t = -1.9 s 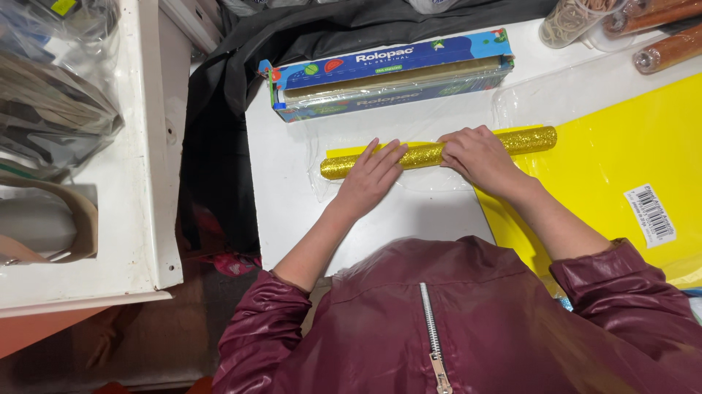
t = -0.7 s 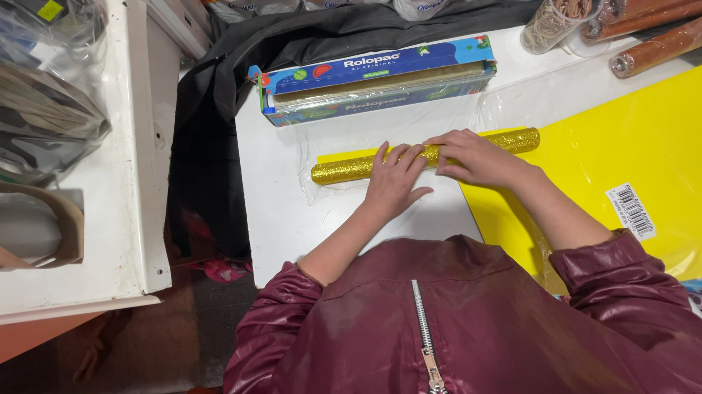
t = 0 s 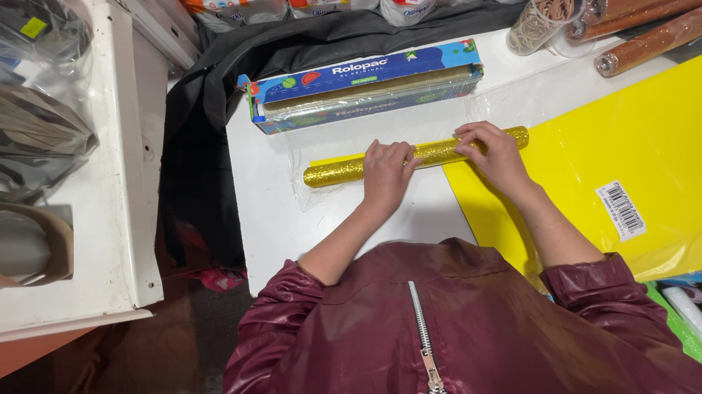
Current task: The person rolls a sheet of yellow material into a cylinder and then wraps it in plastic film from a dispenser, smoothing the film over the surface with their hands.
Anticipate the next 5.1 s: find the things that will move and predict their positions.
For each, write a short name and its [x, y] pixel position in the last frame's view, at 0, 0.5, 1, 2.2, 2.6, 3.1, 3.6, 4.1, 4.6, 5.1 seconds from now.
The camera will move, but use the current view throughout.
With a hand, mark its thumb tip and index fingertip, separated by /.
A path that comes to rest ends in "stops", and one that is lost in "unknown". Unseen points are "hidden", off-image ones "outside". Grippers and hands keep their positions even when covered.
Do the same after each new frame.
gold glitter sheet roll: [417, 156] [418, 152] [419, 150] [417, 145] [414, 145] [418, 138] [419, 139] [410, 138] [412, 136] [414, 128]
clear plastic film sheet: [389, 151] [390, 146] [385, 144] [382, 139] [382, 137] [387, 133] [388, 135] [382, 136] [385, 133] [387, 127]
left hand: [420, 160]/[409, 163] [412, 149]/[405, 152] [303, 187]/[301, 185] [271, 155]/[269, 162] [365, 166]/[373, 149] [366, 156]/[371, 145] [362, 158]/[367, 150] [364, 157]/[372, 141] [367, 156]/[374, 140] [364, 145]/[375, 127]
right hand: [456, 150]/[461, 148] [417, 165]/[418, 144] [412, 163]/[410, 140] [402, 155]/[409, 137] [407, 146]/[407, 134] [269, 131]/[263, 121] [278, 126]/[278, 125] [374, 103]/[371, 106] [482, 83]/[475, 80] [416, 138]/[414, 114]

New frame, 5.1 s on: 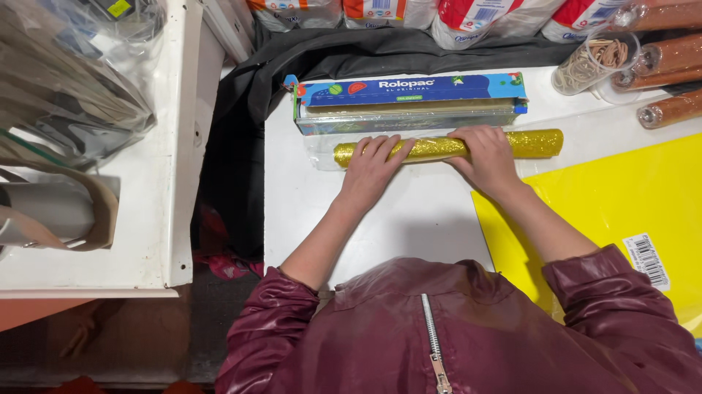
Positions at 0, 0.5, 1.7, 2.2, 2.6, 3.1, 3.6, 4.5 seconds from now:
gold glitter sheet roll: [449, 149] [472, 130] [474, 155] [480, 158] [496, 176] [477, 157] [501, 176] [507, 180]
clear plastic film sheet: [422, 143] [432, 128] [441, 173] [445, 176] [450, 193] [442, 177] [451, 190] [461, 186]
left hand: [397, 158]/[411, 142] [391, 142]/[406, 109] [406, 216]/[417, 199] [403, 221]/[423, 202] [405, 226]/[420, 202] [404, 230]/[418, 218] [389, 224]/[405, 196] [373, 196]/[363, 193]
right hand: [448, 159]/[450, 134] [471, 145]/[479, 116] [469, 140]/[471, 148] [481, 148]/[471, 142] [462, 208]/[456, 186] [484, 140]/[472, 138] [468, 198]/[463, 182] [477, 191]/[482, 180]

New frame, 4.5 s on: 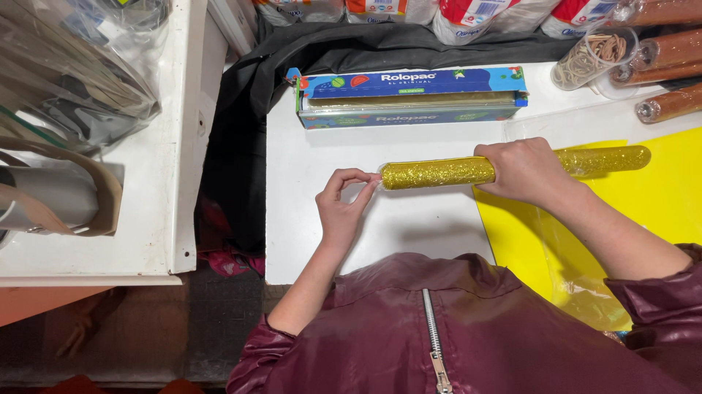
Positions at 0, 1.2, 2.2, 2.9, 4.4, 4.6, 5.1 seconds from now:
gold glitter sheet roll: [511, 167] [513, 167] [423, 175] [404, 170] [399, 166] stops
clear plastic film sheet: [466, 172] [463, 181] [400, 178] [387, 172] hidden hidden hidden
left hand: [378, 182]/[368, 179] [383, 201]/[374, 190] [373, 187]/[374, 175] [385, 192]/[384, 150] [313, 107]/[298, 102] [319, 106]/[303, 107] [312, 100]/[313, 109]
right hand: [482, 179]/[486, 168] [474, 186]/[472, 172] [441, 182]/[448, 167] [530, 114]/[526, 98] [515, 90]/[514, 92] [513, 98]/[520, 97] [510, 87]/[514, 98]

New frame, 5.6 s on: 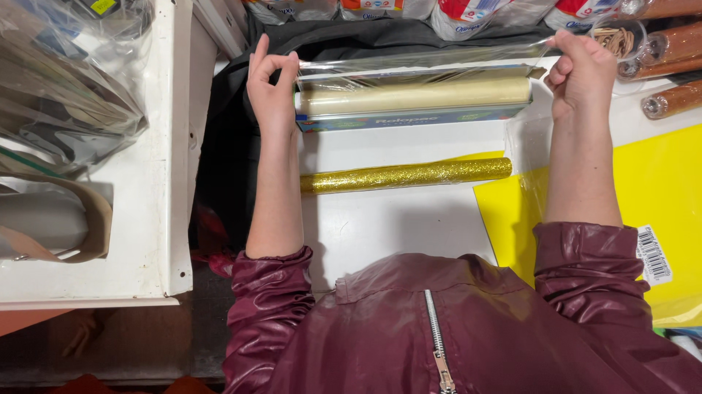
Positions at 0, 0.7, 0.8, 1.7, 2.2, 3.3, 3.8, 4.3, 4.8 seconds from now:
gold glitter sheet roll: [399, 176] [399, 176] [399, 176] [399, 176] [399, 176] [372, 162] [369, 148] [374, 147] [378, 159]
clear plastic film sheet: [422, 66] [429, 40] [443, 52] [422, 165] [419, 171] [419, 144] [422, 132] [422, 135] [425, 145]
left hand: [295, 57]/[298, 73] [269, 6]/[276, 38] [276, 52]/[286, 76] [307, 213]/[310, 223] [326, 230]/[326, 237] [389, 163]/[397, 147] [375, 132]/[380, 137] [343, 133]/[348, 131] [341, 145]/[348, 141]
right hand: [557, 31]/[558, 42] outside/[691, 13] [700, 2]/[691, 54] [551, 188]/[558, 203] [529, 214]/[530, 225] [430, 167]/[428, 145] [461, 147]/[458, 132] [457, 155]/[458, 136] [528, 144]/[546, 129]

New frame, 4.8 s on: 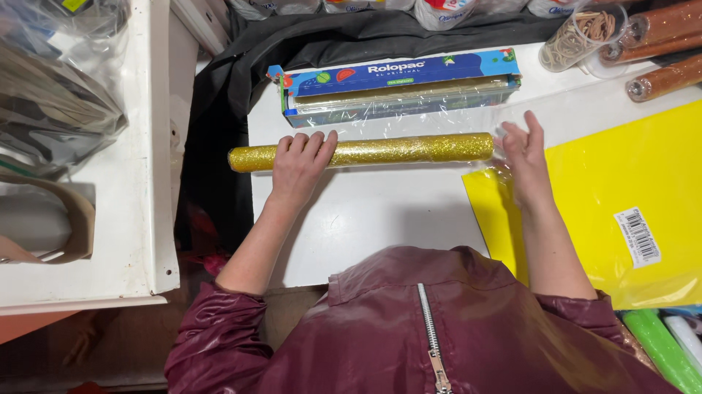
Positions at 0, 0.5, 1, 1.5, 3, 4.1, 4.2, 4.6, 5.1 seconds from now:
gold glitter sheet roll: [362, 152] [358, 156] [351, 161] [352, 165] [352, 164] [353, 165] [354, 165] [352, 165] [397, 182]
clear plastic film sheet: [408, 137] [406, 137] [396, 144] [402, 133] [407, 141] [400, 140] [400, 140] [399, 146] [458, 174]
left hand: [325, 140]/[332, 135] [323, 145]/[331, 141] [324, 152]/[333, 146] [329, 157]/[334, 155] [323, 156]/[331, 150] [311, 158]/[329, 150] [312, 159]/[329, 149] [316, 153]/[341, 143] [353, 225]/[370, 168]
right hand: [509, 131]/[528, 116] [484, 167]/[496, 134] [420, 106]/[410, 83] [296, 118]/[287, 108] [326, 109]/[322, 110] [514, 85]/[511, 82] [516, 87]/[514, 81] [447, 175]/[438, 135] [626, 164]/[527, 170]

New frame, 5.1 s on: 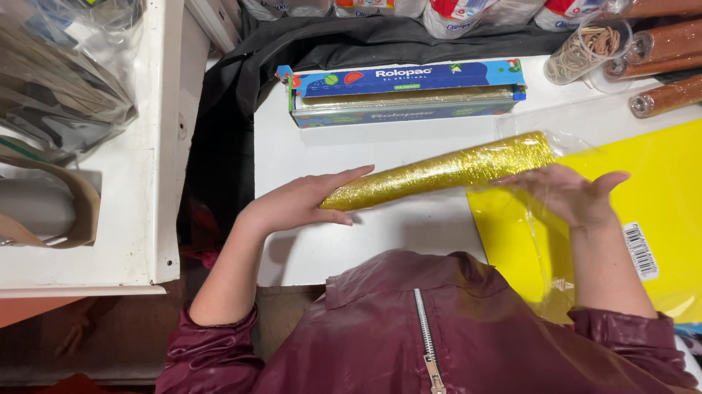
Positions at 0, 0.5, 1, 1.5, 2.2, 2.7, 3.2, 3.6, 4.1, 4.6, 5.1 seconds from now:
gold glitter sheet roll: [400, 183] [373, 180] [362, 177] [360, 171] [360, 171] [360, 171] [360, 171] [360, 171] [359, 165] [365, 183] [366, 188]
clear plastic film sheet: [461, 177] [421, 191] [411, 188] [411, 182] [407, 183] [410, 175] [402, 178] [398, 162] [399, 152] [396, 174] [399, 179]
left hand: [355, 224]/[373, 168] [350, 215]/[355, 176] [347, 194]/[342, 160] [370, 196]/[385, 176] [396, 221]/[380, 218] [346, 214]/[327, 213] [331, 194]/[322, 195] [328, 197]/[292, 142] [342, 157]/[333, 154] [338, 187]/[333, 187] [334, 183]/[328, 184]
right hand: [627, 174]/[529, 176] [485, 184]/[477, 196] [484, 183]/[476, 196] [495, 187]/[483, 199] [495, 187]/[484, 201] [496, 176]/[485, 190] [497, 178]/[487, 194] [491, 184]/[503, 164] [451, 161]/[455, 151] [456, 195]/[461, 191] [462, 192]/[462, 179]

